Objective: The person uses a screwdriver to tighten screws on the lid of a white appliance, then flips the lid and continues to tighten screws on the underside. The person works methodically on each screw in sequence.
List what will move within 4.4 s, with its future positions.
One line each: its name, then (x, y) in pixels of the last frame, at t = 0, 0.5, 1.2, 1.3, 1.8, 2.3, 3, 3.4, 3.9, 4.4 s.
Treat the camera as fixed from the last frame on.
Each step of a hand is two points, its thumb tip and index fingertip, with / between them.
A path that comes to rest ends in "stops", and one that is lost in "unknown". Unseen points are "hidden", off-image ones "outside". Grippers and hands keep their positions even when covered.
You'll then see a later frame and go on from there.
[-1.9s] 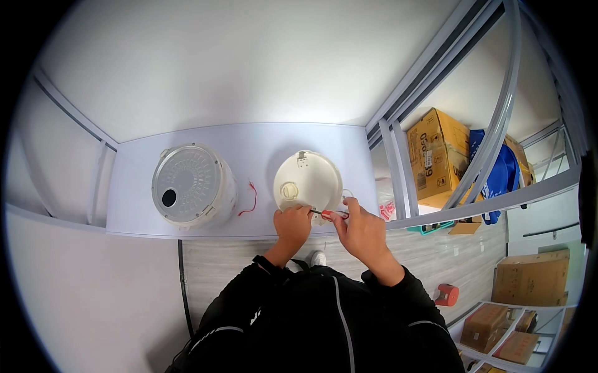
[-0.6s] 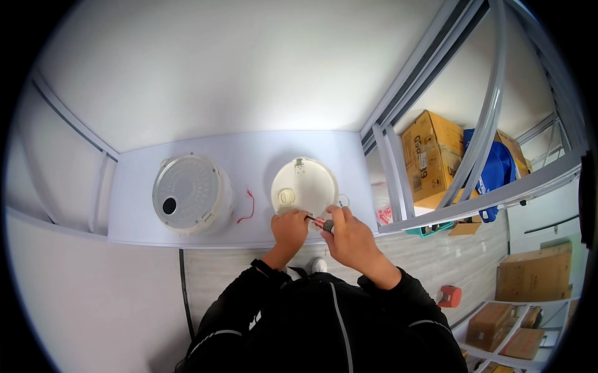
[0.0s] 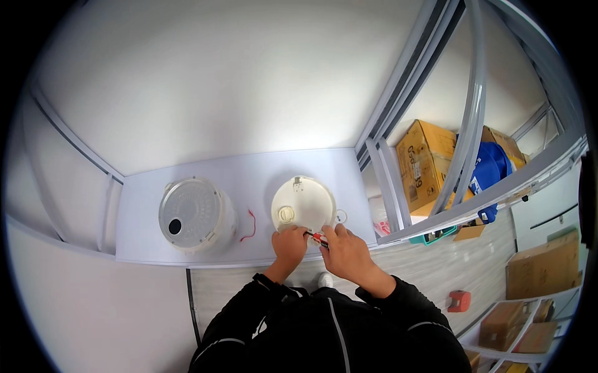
red and white screwdriver: (321, 240) (331, 229) (359, 213) (361, 214) (370, 217) (361, 216) (364, 217) (373, 222) (374, 218) (373, 216)
round white appliance lid: (304, 208) (302, 209) (296, 223) (294, 223) (293, 219) (292, 209) (304, 205) (299, 208) stops
left hand: (306, 235)/(305, 232) (299, 233)/(297, 233) (302, 234)/(299, 225) (311, 237)/(307, 225) (309, 235)/(303, 222) (299, 243)/(303, 227) (312, 233)/(316, 220) (337, 220)/(337, 217) (331, 222)/(330, 223) (333, 221)/(335, 220)
right hand: (324, 250)/(326, 230) (336, 238)/(338, 225) (362, 224)/(368, 208) (364, 224)/(370, 208) (368, 227)/(374, 211) (363, 227)/(367, 211) (366, 229)/(371, 212) (375, 236)/(380, 218) (375, 232)/(380, 214) (374, 230)/(380, 211)

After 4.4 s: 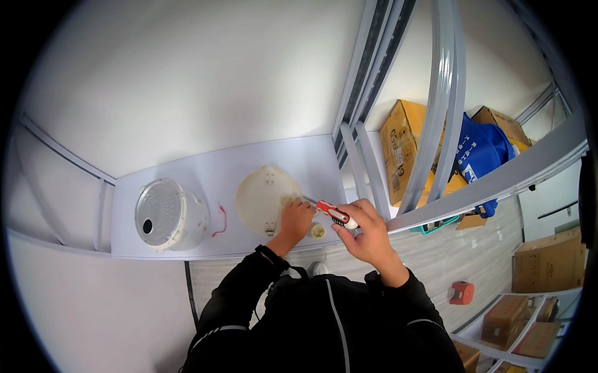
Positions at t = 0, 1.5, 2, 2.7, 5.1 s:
red and white screwdriver: (333, 213) (289, 216) (292, 218) (299, 215) (305, 213)
left hand: (309, 214)/(312, 213) (268, 222)/(267, 218) (275, 223)/(271, 222) (273, 227)/(273, 221) (269, 225)/(270, 224)
right hand: (336, 228)/(340, 208) (295, 231)/(297, 212) (298, 234)/(300, 215) (303, 230)/(307, 212) (307, 228)/(312, 209)

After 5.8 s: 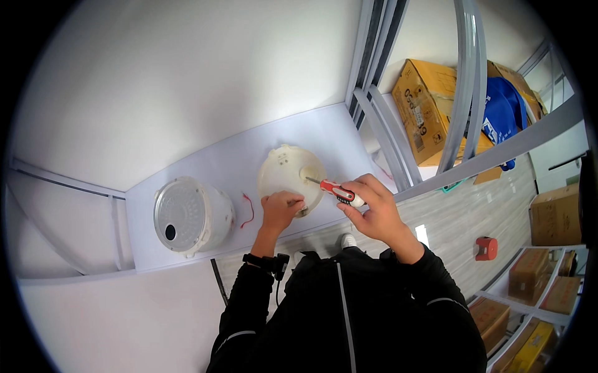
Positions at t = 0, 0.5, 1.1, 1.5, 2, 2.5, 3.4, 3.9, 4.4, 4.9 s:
red and white screwdriver: (337, 190) (333, 203) (330, 203) (328, 199) stops
round white appliance lid: (292, 180) (296, 182) (301, 182) (302, 182) stops
left hand: (302, 204)/(301, 202) (309, 208)/(307, 203) (316, 207)/(312, 203) (316, 208)/(314, 204) (317, 207)/(317, 204) (320, 207)/(318, 203) (320, 206)/(318, 202) (322, 208)/(318, 198) (314, 208)/(312, 196) (309, 209)/(306, 210)
right hand: (341, 207)/(343, 186) (338, 214)/(337, 196) (336, 212)/(337, 195) (333, 207)/(329, 185) (325, 201)/(331, 179) (327, 197)/(331, 175) (328, 199)/(334, 171) (324, 200)/(328, 176) (322, 201)/(329, 183) (320, 201)/(330, 184)

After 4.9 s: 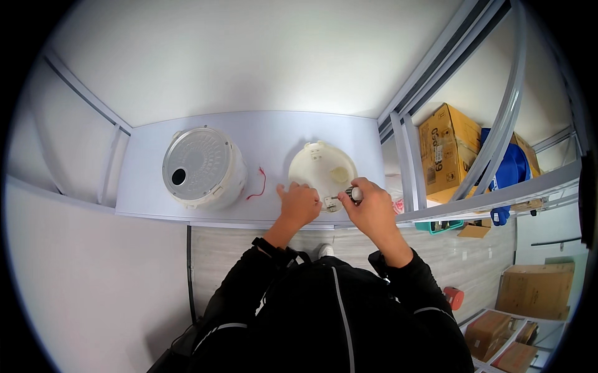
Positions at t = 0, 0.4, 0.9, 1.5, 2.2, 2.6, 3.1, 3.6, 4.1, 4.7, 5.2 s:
red and white screwdriver: (348, 195) (349, 197) (362, 193) (358, 195) stops
left hand: (317, 204)/(314, 203) (322, 208)/(320, 208) (314, 203)/(311, 204) (312, 198)/(312, 197) (321, 200)/(322, 200) (322, 202)/(321, 199) (321, 201)/(319, 197) (320, 198)/(322, 198) (322, 196)/(322, 196) (326, 202)/(325, 199) (335, 203)/(331, 200)
right hand: (341, 195)/(354, 183) (341, 203)/(349, 186) (357, 198)/(368, 183) (355, 201)/(363, 185) (351, 203)/(360, 187) (351, 205)/(359, 189) (350, 205)/(358, 190) (351, 204)/(360, 190) (349, 201)/(357, 187) (350, 201)/(357, 185) (353, 205)/(361, 189)

